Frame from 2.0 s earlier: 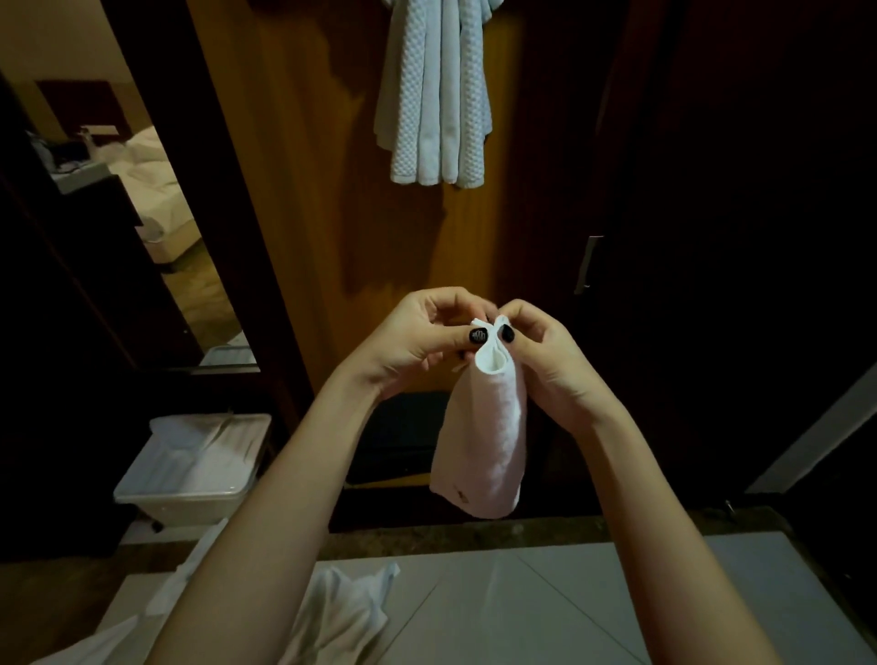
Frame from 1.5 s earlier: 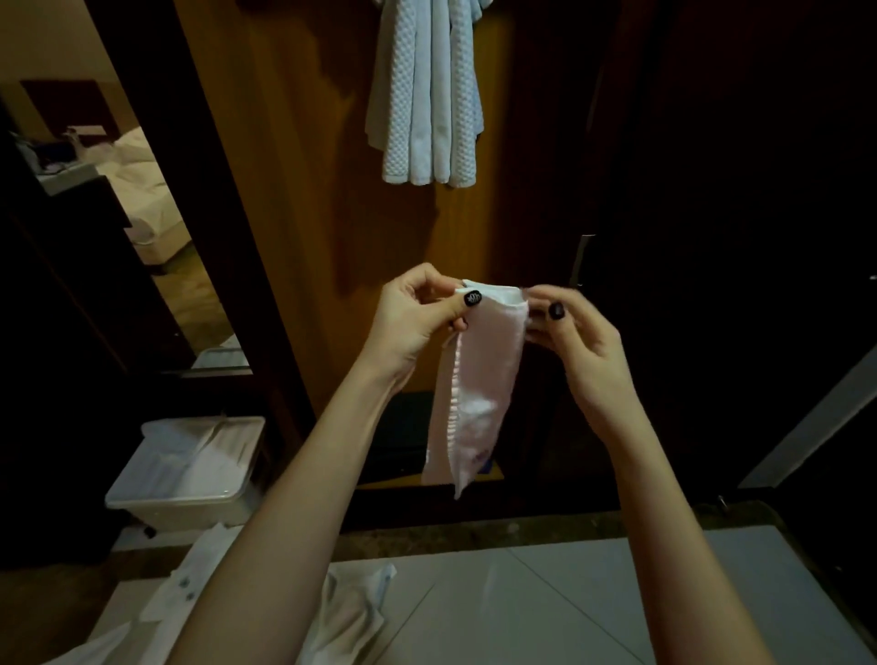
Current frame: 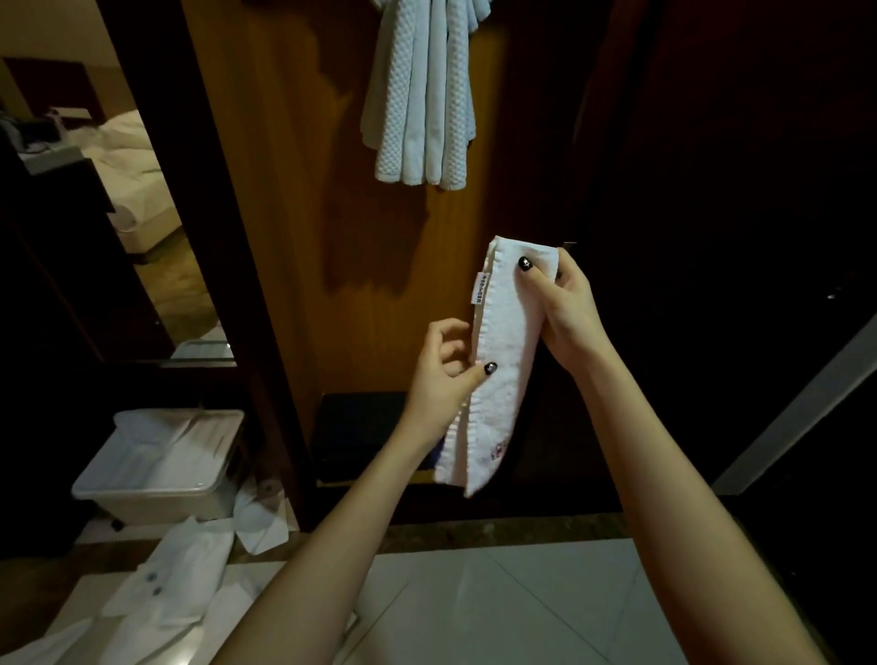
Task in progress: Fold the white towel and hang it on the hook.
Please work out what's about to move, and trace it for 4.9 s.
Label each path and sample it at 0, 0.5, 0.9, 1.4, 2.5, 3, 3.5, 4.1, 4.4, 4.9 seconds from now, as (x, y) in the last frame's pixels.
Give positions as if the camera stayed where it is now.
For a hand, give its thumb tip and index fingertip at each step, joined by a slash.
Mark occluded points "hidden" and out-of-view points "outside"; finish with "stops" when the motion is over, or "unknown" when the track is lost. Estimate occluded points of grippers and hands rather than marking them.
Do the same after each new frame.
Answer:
white washcloth with red flower and side tag: (499, 359) (491, 330) (482, 314) (457, 324) (429, 367) (434, 370) (469, 373) (487, 348) (489, 327) (471, 257)
left hand: (495, 363)/(474, 333) (471, 355)/(459, 333) (448, 351)/(440, 361) (418, 340)/(415, 335) (400, 333)/(402, 352) (430, 367)/(429, 367) (460, 382)/(465, 383) (446, 408)/(439, 414) (421, 363)/(411, 383) (398, 270)/(393, 274)
right hand: (516, 265)/(518, 260) (517, 256)/(521, 255) (514, 250)/(524, 252) (488, 264)/(517, 271) (483, 299)/(491, 283) (482, 279)/(479, 276) (485, 273)/(483, 265) (529, 262)/(530, 257) (553, 259)/(555, 255) (556, 216)/(559, 207)

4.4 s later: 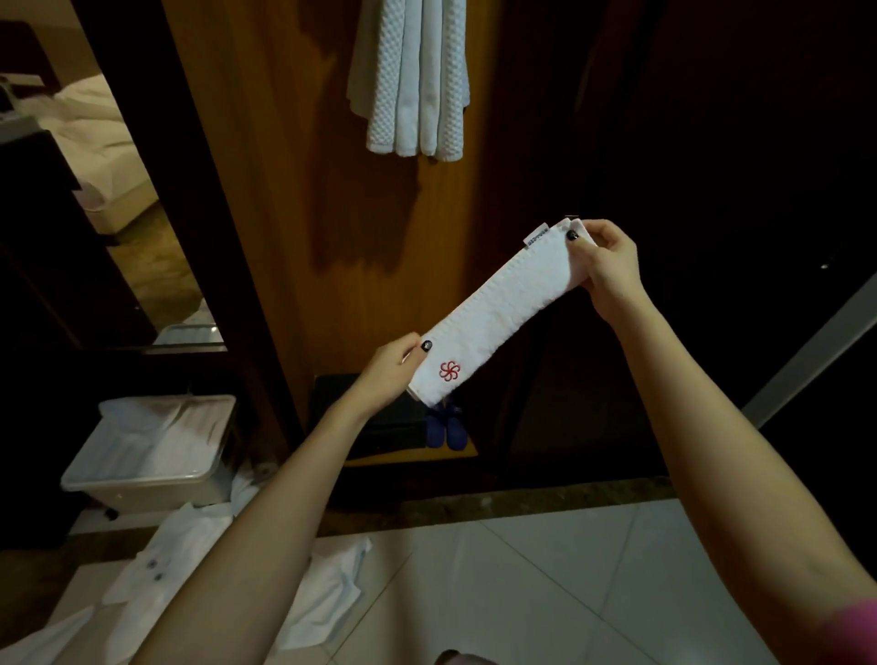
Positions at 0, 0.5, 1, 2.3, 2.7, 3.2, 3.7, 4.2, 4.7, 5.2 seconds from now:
white washcloth with red flower and side tag: (499, 307) (478, 233) (448, 28) outside outside outside hidden hidden hidden hidden
left hand: (428, 346)/(418, 367) (400, 248)/(395, 253) (369, 12)/(377, 5) outside outside outside (373, 181)/(370, 154) (323, 432)/(317, 419) (321, 581)/(308, 574) (346, 616)/(329, 611)
right hand: (566, 234)/(568, 229) (566, 188)/(569, 178) (543, 14)/outside outside outside outside (414, 188)/(418, 166) (363, 419)/(363, 407) (339, 535)/(340, 526) (343, 582)/(352, 576)

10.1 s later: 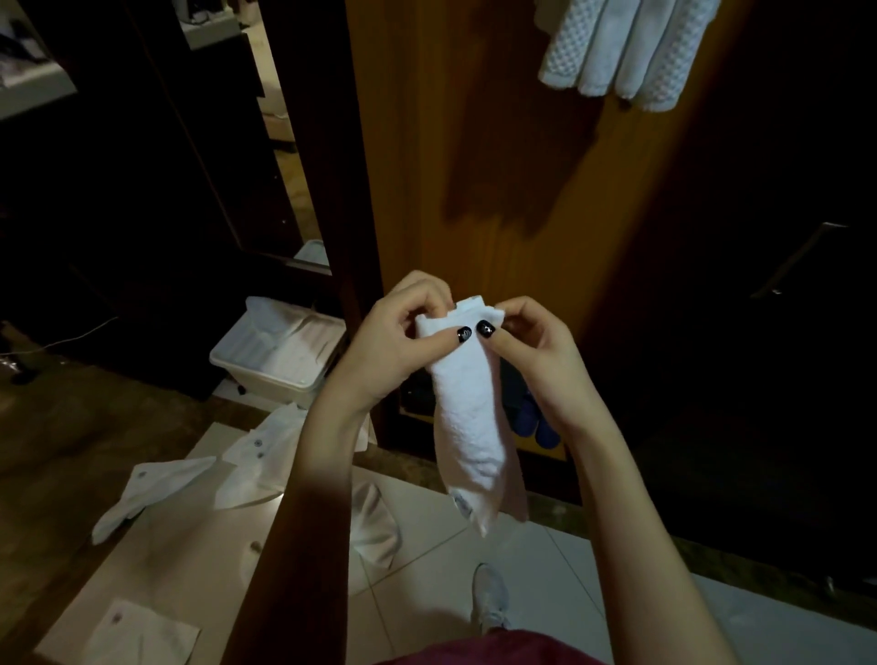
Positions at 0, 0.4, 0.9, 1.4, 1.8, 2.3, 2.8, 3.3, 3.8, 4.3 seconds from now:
white washcloth with grey label: (473, 411) (494, 351) (531, 193) (565, 133) (592, 121) (615, 139) (590, 142) (580, 141) (627, 117) outside
left hand: (466, 333)/(440, 333) (479, 278)/(496, 230) (503, 114)/(514, 72) (522, 68)/(524, 33) (517, 61)/(518, 29) (518, 92)/(516, 66) (549, 58)/(549, 36) (519, 56)/(529, 33) (524, 67)/(513, 34) outside
right hand: (479, 326)/(483, 324) (509, 239)/(515, 253) (538, 267)/(565, 250) (566, 254)/(579, 252) (635, 217)/(634, 231) (700, 181)/(693, 196) (613, 240)/(592, 259) (617, 229)/(601, 233) (695, 170)/(691, 178) outside

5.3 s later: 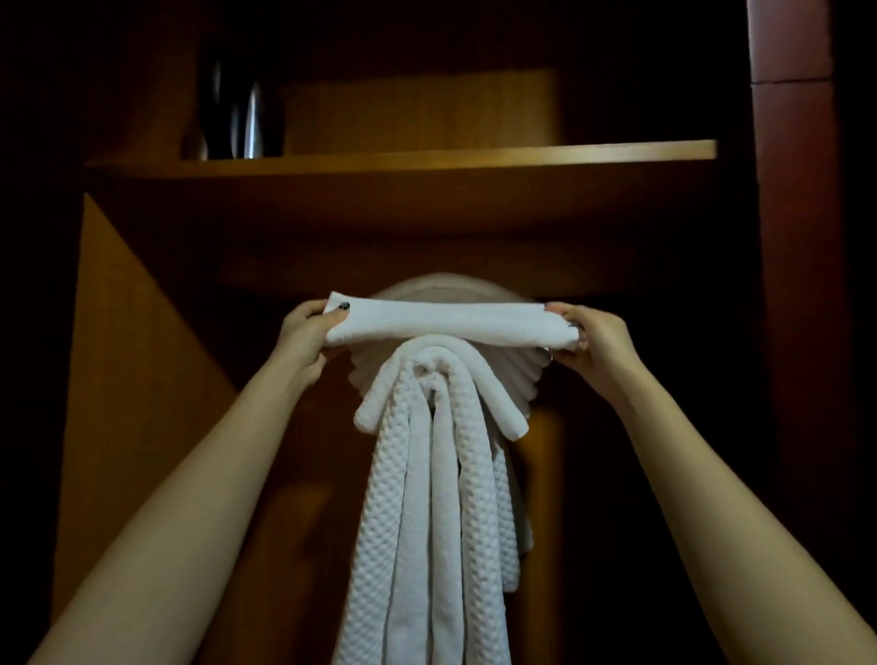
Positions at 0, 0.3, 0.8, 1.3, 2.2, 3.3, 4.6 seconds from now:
white washcloth with grey label: (449, 321) (442, 327) (438, 330) (430, 346) hidden hidden hidden
left hand: (346, 308)/(342, 301) (368, 377)/(365, 377) (364, 361)/(379, 347) (335, 451)/(327, 415) unknown
right hand: (564, 317)/(546, 308) (526, 398)/(512, 391) (494, 384)/(484, 410) (470, 469)/(482, 442) unknown

